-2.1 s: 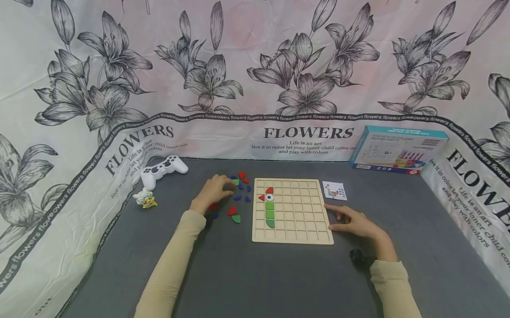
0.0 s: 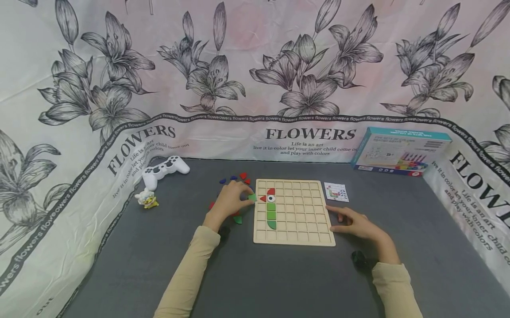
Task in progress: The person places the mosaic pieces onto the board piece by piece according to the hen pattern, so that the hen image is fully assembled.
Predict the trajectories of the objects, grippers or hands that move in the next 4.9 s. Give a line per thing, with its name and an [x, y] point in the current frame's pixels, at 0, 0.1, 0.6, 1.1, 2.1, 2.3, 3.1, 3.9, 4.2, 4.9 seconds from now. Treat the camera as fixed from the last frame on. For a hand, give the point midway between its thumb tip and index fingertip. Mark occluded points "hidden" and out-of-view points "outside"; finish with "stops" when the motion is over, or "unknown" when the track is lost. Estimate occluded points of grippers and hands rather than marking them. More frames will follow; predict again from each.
green square mosaic piece: [253, 198] [256, 200] [273, 215] [282, 224] stops
green quarter-circle mosaic piece: [238, 220] [238, 220] [238, 220] [238, 220] hidden hidden [238, 221] [249, 220] [260, 219] [281, 225]
left hand: [258, 198] [261, 200] [279, 215] [287, 224] [267, 222] [259, 222] [246, 221] [253, 221] [265, 220] [284, 225]

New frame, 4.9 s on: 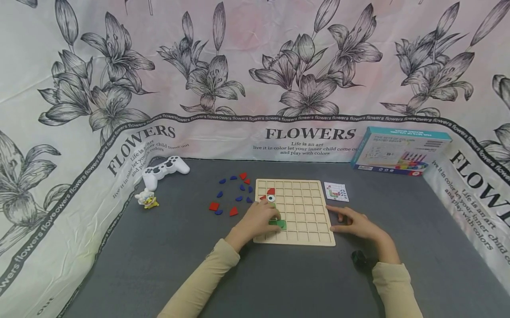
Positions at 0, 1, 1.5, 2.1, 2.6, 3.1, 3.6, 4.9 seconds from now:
green quarter-circle mosaic piece: [280, 224] [291, 225] stops
red quarter-circle mosaic piece: [244, 176] [244, 176] [244, 176] [244, 176] [244, 176] [244, 176] [244, 175] [254, 182]
left hand: [284, 225] [295, 226] [296, 226] [288, 221] [267, 206] [253, 187] [247, 176] [256, 183]

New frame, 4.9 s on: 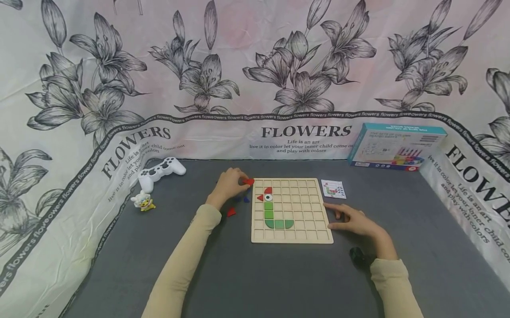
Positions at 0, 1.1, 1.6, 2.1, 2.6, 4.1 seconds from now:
red quarter-circle mosaic piece: [250, 182] [274, 210] [280, 215] stops
left hand: [253, 183] [277, 209] [283, 213] [285, 215] [286, 214] [262, 208]

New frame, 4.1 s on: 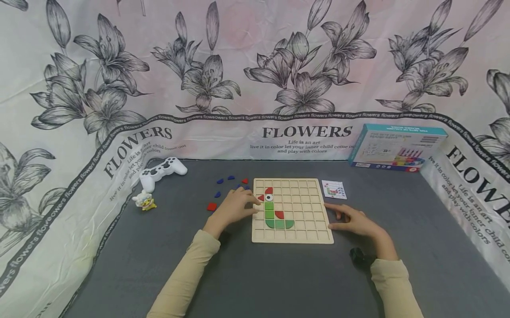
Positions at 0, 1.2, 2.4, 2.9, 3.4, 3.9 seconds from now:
red square mosaic piece: [212, 207] [212, 206] [262, 211] [274, 213] [283, 215] [287, 213]
left hand: [262, 208] [219, 205] [269, 212] [281, 213] [289, 215] [293, 214]

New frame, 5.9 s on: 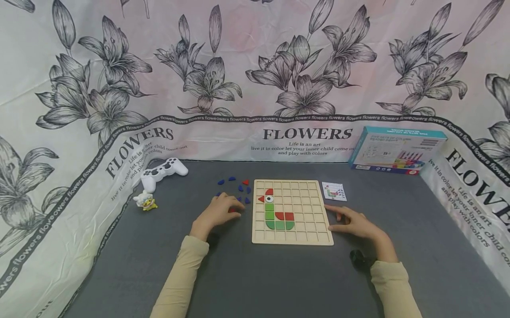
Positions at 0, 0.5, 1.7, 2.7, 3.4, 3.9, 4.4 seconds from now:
red quarter-circle mosaic piece: hidden [230, 214] [256, 213] [281, 215] [300, 216] stops
left hand: [248, 212] [235, 213] [259, 214] [294, 217] [303, 217] [302, 216] [293, 205]

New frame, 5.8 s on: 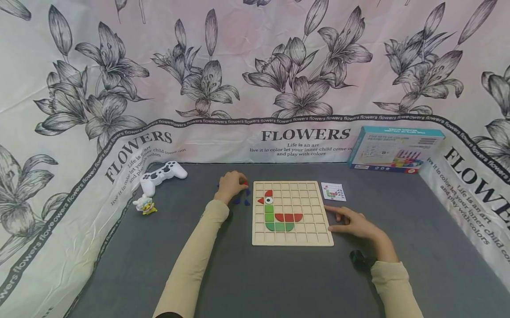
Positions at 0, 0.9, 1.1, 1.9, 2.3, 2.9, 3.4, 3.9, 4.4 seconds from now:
red triangle mosaic piece: [245, 184] [247, 188] [250, 194] [267, 217] [276, 230] [281, 236] stops
left hand: [252, 183] [253, 186] [257, 190] [276, 218] [282, 228] [285, 235] [285, 235] [284, 233] [259, 222]

